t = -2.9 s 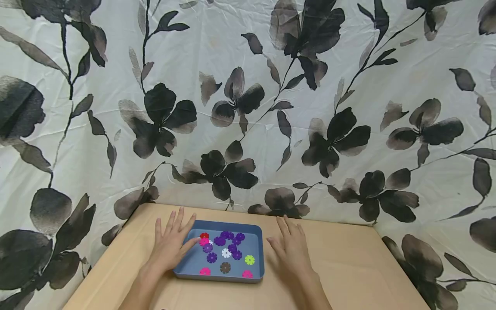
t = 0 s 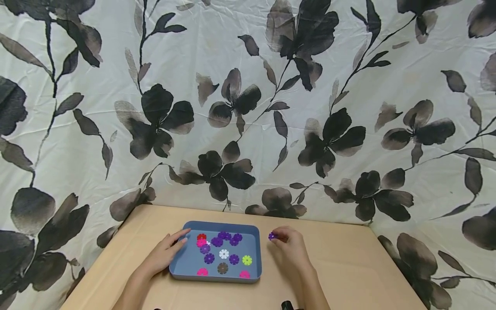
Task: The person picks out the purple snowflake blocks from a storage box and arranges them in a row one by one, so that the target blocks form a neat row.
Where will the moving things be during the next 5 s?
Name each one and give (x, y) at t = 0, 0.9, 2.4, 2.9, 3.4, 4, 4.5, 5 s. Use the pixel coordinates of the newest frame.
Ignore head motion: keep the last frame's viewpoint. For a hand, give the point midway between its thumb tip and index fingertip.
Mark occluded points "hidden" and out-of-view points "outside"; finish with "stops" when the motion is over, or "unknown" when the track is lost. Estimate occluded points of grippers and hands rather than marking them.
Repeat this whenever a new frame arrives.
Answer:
purple snowflake block: (271, 237) (268, 248) stops
purple snowflake block: (234, 259) (234, 259) (234, 259) (236, 258) (239, 255) (263, 234) (280, 236) (279, 244)
right hand: (270, 238) (267, 250) (230, 257) (232, 261) (235, 257) (261, 236) (278, 238) (278, 246)

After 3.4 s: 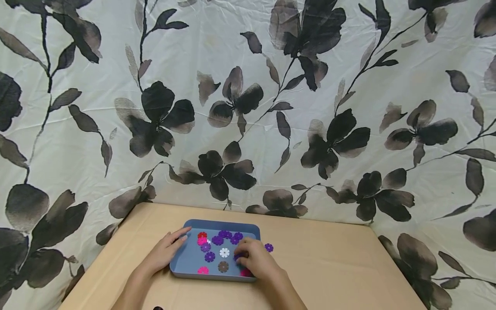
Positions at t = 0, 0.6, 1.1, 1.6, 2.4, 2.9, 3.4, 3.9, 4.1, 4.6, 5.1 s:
purple snowflake block: (237, 257) (262, 236) (280, 239) (279, 247) stops
right hand: (234, 259) (261, 239) (278, 241) (278, 249) (276, 240) (261, 229) (219, 236) (206, 254) (205, 259) (204, 259) (212, 257)

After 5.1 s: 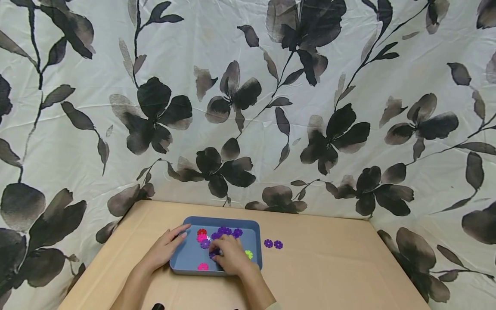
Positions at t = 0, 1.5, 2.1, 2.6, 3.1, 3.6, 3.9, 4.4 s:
purple snowflake block: (214, 253) (272, 228) (288, 232) (289, 244) (286, 245) (282, 253) stops
right hand: (208, 257) (270, 230) (286, 235) (286, 245) (285, 245) (278, 228) (261, 226) (227, 232)

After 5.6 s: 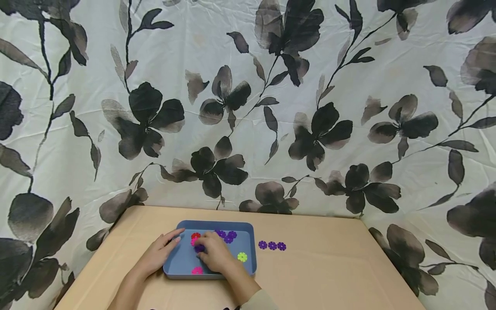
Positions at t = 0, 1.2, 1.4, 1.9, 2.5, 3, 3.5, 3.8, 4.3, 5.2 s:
purple snowflake block: (200, 248) (215, 241) (222, 238) (239, 234) (266, 237) (284, 238) (288, 247) (290, 253) stops
right hand: (192, 252) (210, 245) (219, 240) (235, 236) (263, 238) (282, 240) (288, 249) (290, 255) (287, 250) (240, 232)

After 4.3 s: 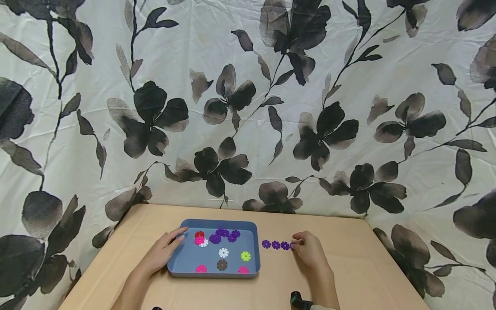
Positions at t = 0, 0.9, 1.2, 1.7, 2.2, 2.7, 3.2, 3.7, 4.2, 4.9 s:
purple snowflake block: (236, 233) (236, 233) (236, 233) (236, 233) (237, 235) (236, 239) (237, 236) (244, 231) (270, 228) (291, 227)
right hand: (292, 242) (247, 227) (239, 230) (233, 233) (233, 238) (230, 244) (234, 238) (242, 233) (268, 230) (290, 230)

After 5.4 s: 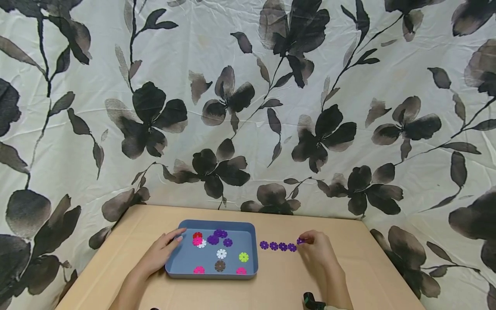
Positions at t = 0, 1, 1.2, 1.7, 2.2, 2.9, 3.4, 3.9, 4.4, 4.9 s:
right hand: (301, 243) (300, 248) (300, 248) (284, 233) (265, 233) (239, 237) (229, 239) (224, 244) (224, 247) (224, 249)

